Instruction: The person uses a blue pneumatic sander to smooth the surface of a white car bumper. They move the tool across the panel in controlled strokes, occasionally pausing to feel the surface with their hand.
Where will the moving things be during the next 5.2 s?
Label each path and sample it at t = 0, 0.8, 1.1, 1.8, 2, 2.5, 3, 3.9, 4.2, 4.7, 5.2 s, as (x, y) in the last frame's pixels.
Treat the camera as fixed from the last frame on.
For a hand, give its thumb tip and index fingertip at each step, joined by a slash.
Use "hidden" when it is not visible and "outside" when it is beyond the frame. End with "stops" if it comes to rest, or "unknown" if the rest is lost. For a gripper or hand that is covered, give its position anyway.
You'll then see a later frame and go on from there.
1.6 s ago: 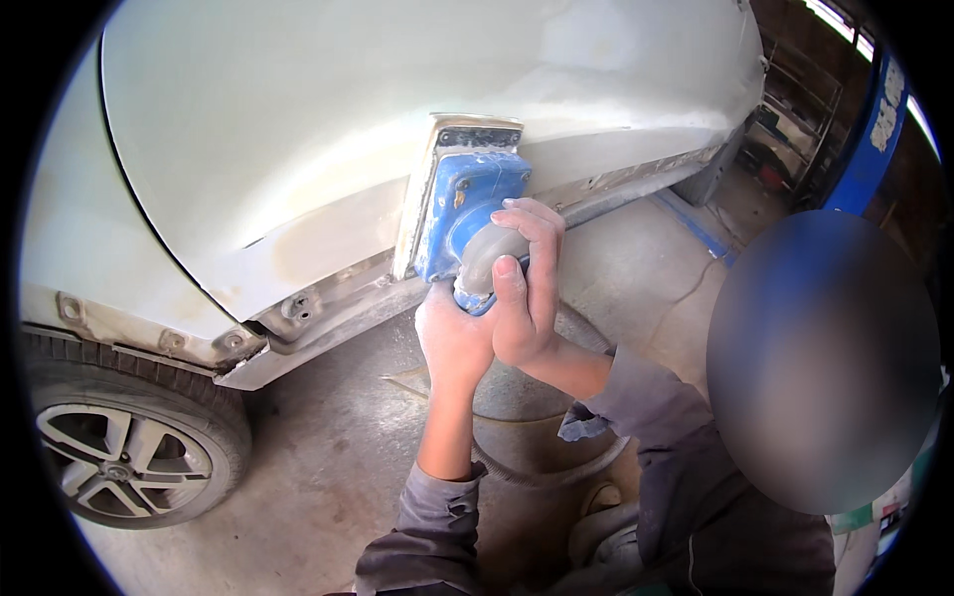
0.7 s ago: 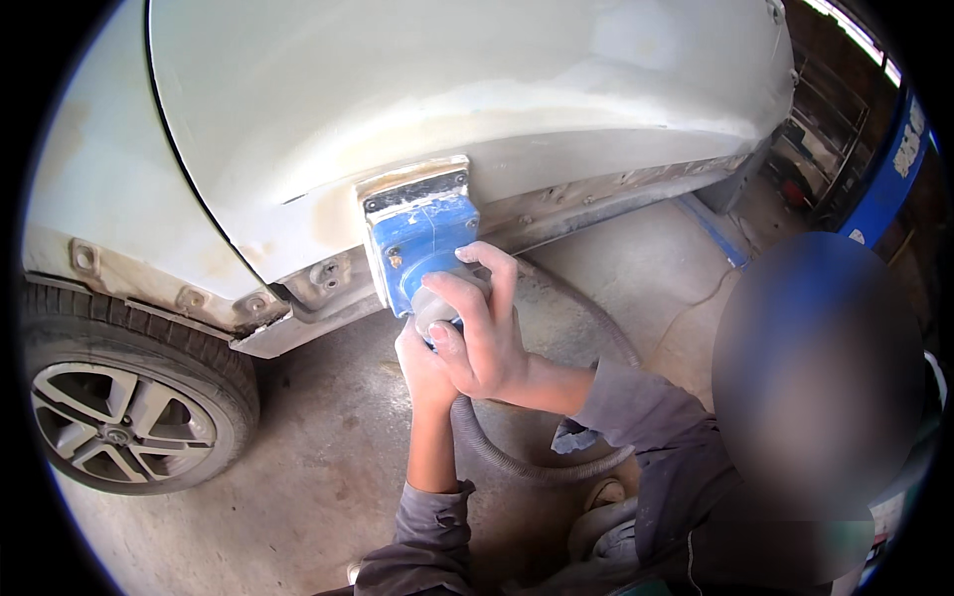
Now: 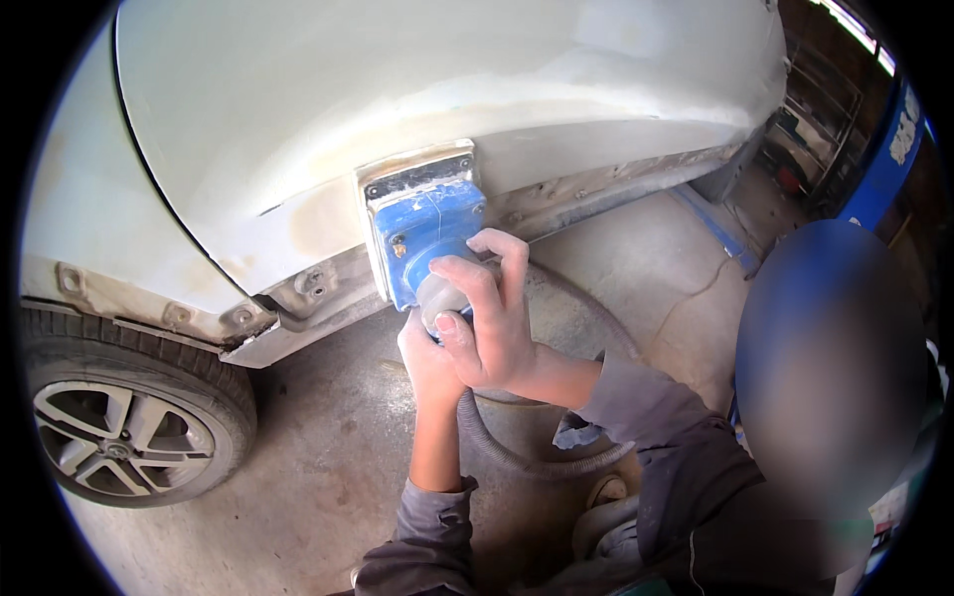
blue pneumatic sander: (426, 231) (339, 229) (498, 194) (416, 215) (438, 203) (420, 220) (438, 217) (394, 240) (386, 274) (384, 263) (376, 265)
left hand: (478, 309)/(453, 294) (413, 296)/(420, 269) (540, 269)/(500, 265) (475, 300)/(450, 288) (484, 298)/(455, 292) (492, 307)/(453, 296) (504, 302)/(459, 291) (407, 330)/(402, 297) (403, 356)/(407, 323) (396, 358)/(404, 325) (392, 354)/(393, 322)
right hand: (443, 318)/(442, 257) (376, 333)/(364, 262) (542, 259)/(524, 211) (427, 305)/(426, 237) (439, 294)/(435, 239) (433, 297)/(420, 286) (457, 285)/(443, 277) (404, 335)/(405, 330) (396, 361)/(400, 361) (388, 357)/(398, 355) (384, 355)/(396, 357)

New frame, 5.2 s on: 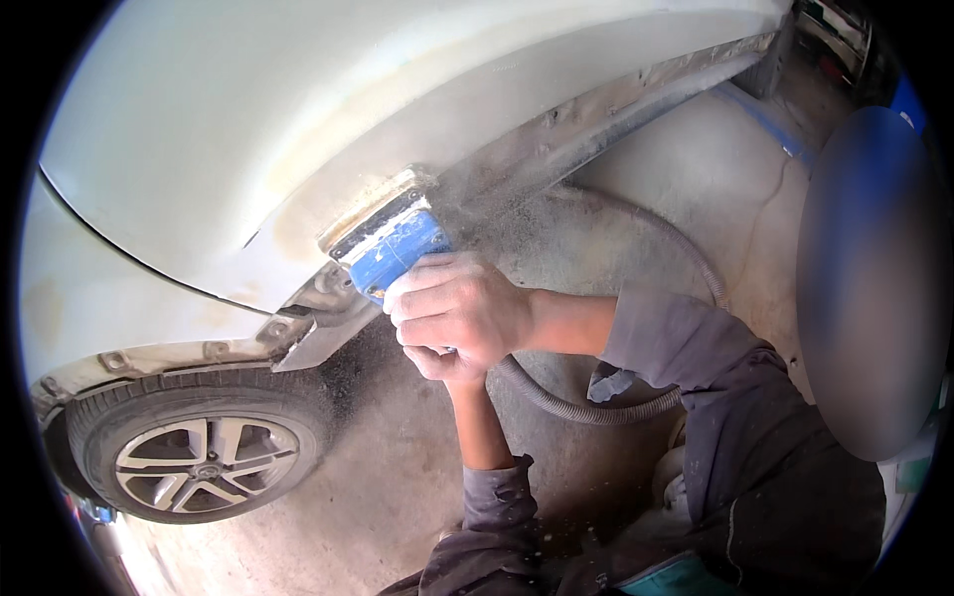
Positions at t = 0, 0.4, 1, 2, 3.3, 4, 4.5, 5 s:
blue pneumatic sander: (391, 246) (345, 236) (325, 219) (371, 265) (377, 229) (417, 208) (372, 160) (391, 208)
left hand: (432, 328)/(428, 295) (381, 346)/(379, 312) (374, 330)/(369, 283) (389, 350)/(390, 323) (459, 287)/(437, 273) (488, 271)/(472, 267) (499, 225)/(473, 224) (475, 283)/(450, 277)
right hand: (414, 338)/(425, 338) (380, 344)/(393, 344) (360, 339)/(368, 338) (394, 350)/(401, 352) (402, 318)/(405, 315) (440, 293)/(441, 288) (417, 209)/(414, 204) (403, 302)/(399, 296)

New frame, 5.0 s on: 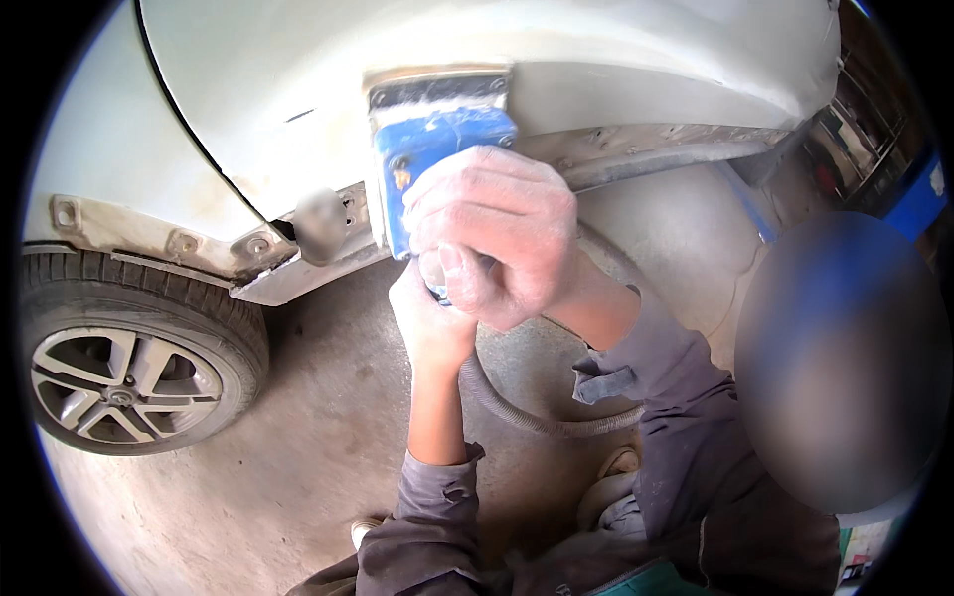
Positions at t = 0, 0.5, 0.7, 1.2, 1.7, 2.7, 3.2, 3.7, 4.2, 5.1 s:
blue pneumatic sander: (438, 153) (428, 191) (404, 139) (381, 178) (396, 188) (479, 93) (489, 129) (488, 179) (490, 129) (504, 181)
left hand: (484, 260)/(453, 249) (457, 271)/(442, 259) (451, 250)/(435, 236) (418, 262)/(401, 232) (424, 270)/(408, 235) (551, 212)/(508, 194) (556, 229)/(512, 216) (534, 262)/(497, 247) (558, 230)/(517, 222) (556, 254)/(512, 239)
right hand: (442, 245)/(434, 239) (429, 278)/(421, 271) (413, 237)/(406, 236) (383, 280)/(393, 280) (391, 283)/(407, 284) (544, 127)/(517, 134) (538, 174)/(524, 181) (510, 231)/(512, 228) (550, 172)/(538, 170) (543, 205)/(534, 200)

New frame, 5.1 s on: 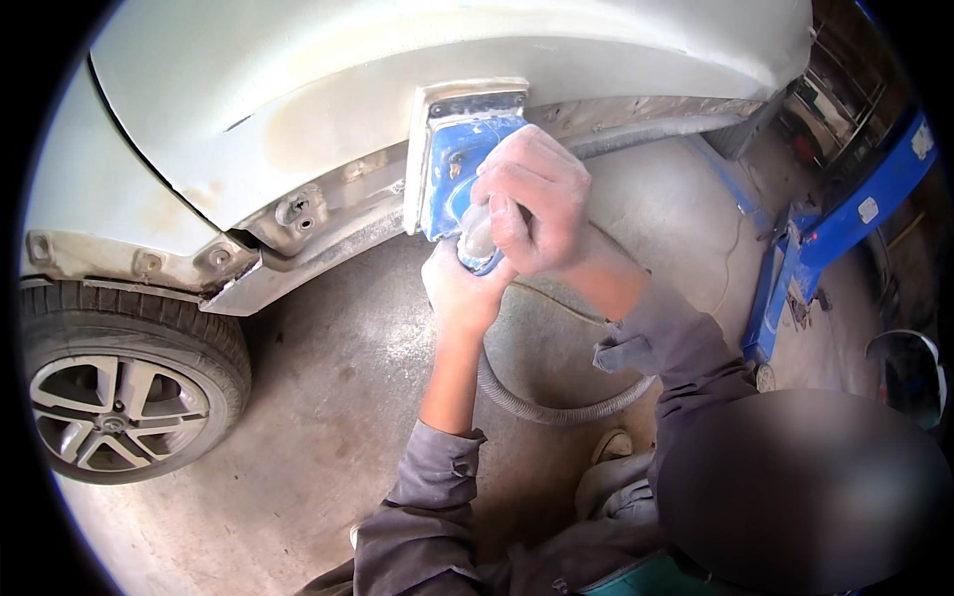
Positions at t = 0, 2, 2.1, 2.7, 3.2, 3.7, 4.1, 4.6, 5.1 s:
blue pneumatic sander: (467, 167) (501, 153) (517, 102) (473, 128) (411, 180) (381, 174) (434, 70) (660, 98) (478, 90)
left hand: (527, 238)/(483, 227) (552, 232)/(503, 210) (584, 188)/(525, 178) (546, 220)/(490, 201) (493, 268)/(445, 244) (491, 294)/(436, 255) (466, 206)/(472, 168) (680, 168)/(630, 154) (542, 204)/(485, 206)
right hand: (505, 187)/(496, 184) (540, 164)/(530, 161) (600, 85)/(565, 89) (526, 128)/(501, 126) (438, 213)/(416, 198) (391, 235)/(362, 219) (459, 178)/(456, 172) (718, 122)/(693, 102) (536, 163)/(495, 151)

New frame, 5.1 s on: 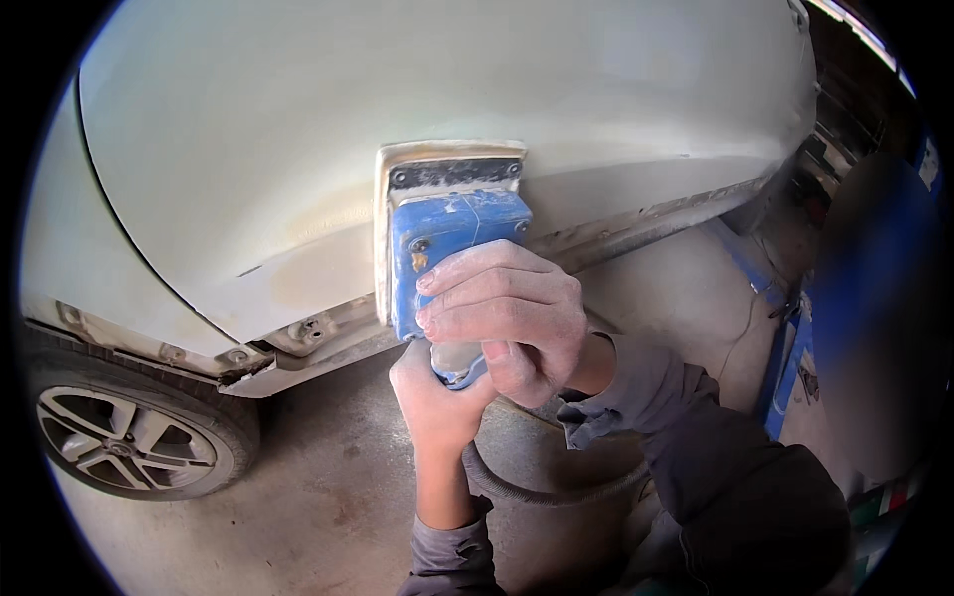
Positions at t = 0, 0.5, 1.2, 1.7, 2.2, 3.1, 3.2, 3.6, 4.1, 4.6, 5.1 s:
blue pneumatic sander: (452, 241) (491, 218) (481, 204) (459, 253) (472, 269) (504, 178) (490, 201) (495, 211) (513, 251) (509, 271) (526, 235)
left hand: (513, 347)/(467, 339) (554, 326)/(504, 312) (520, 321)/(502, 318) (505, 338)/(489, 330) (504, 357)/(488, 347) (536, 312)/(516, 300) (525, 316)/(505, 298) (528, 319)/(509, 299) (544, 322)/(525, 314) (538, 336)/(511, 326) (573, 320)/(537, 304)
right hand: (490, 334)/(449, 327) (534, 294)/(500, 292) (533, 292)/(512, 292) (499, 332)/(489, 338) (511, 338)/(497, 335) (550, 266)/(531, 259) (542, 290)/(521, 284) (544, 295)/(528, 294) (548, 314)/(530, 313) (543, 323)/(518, 318) (583, 283)/(551, 273)

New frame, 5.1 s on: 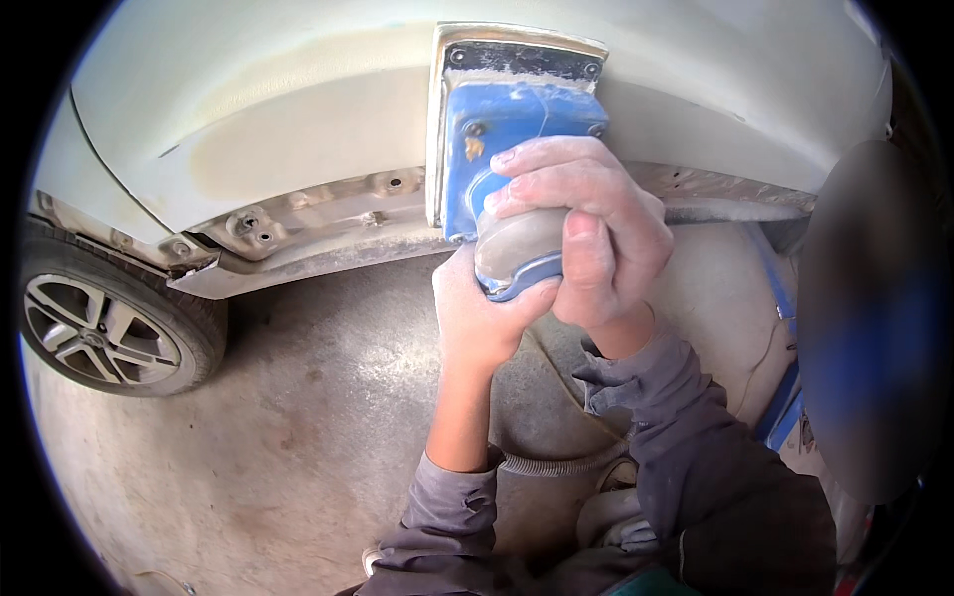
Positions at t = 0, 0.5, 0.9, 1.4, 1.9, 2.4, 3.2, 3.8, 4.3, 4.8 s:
blue pneumatic sander: (516, 142) (571, 96) (562, 134) (481, 191) (398, 183) (337, 89) (553, 182) (554, 170) (564, 135) (641, 112)
left hand: (563, 270)/(528, 244) (631, 225)/(590, 211) (616, 252)/(569, 234) (510, 284)/(483, 269) (443, 271)/(440, 261) (338, 279)/(330, 219) (559, 267)/(531, 246) (569, 258)/(547, 239) (592, 241)/(562, 224) (680, 196)/(632, 190)
right hand: (574, 208)/(529, 185) (685, 127)/(617, 77) (647, 177)/(595, 150) (493, 247)/(460, 240) (408, 260)/(378, 259) (281, 214)/(284, 216) (568, 234)/(558, 225) (588, 233)/(568, 225) (603, 214)/(597, 205) (705, 132)/(684, 127)

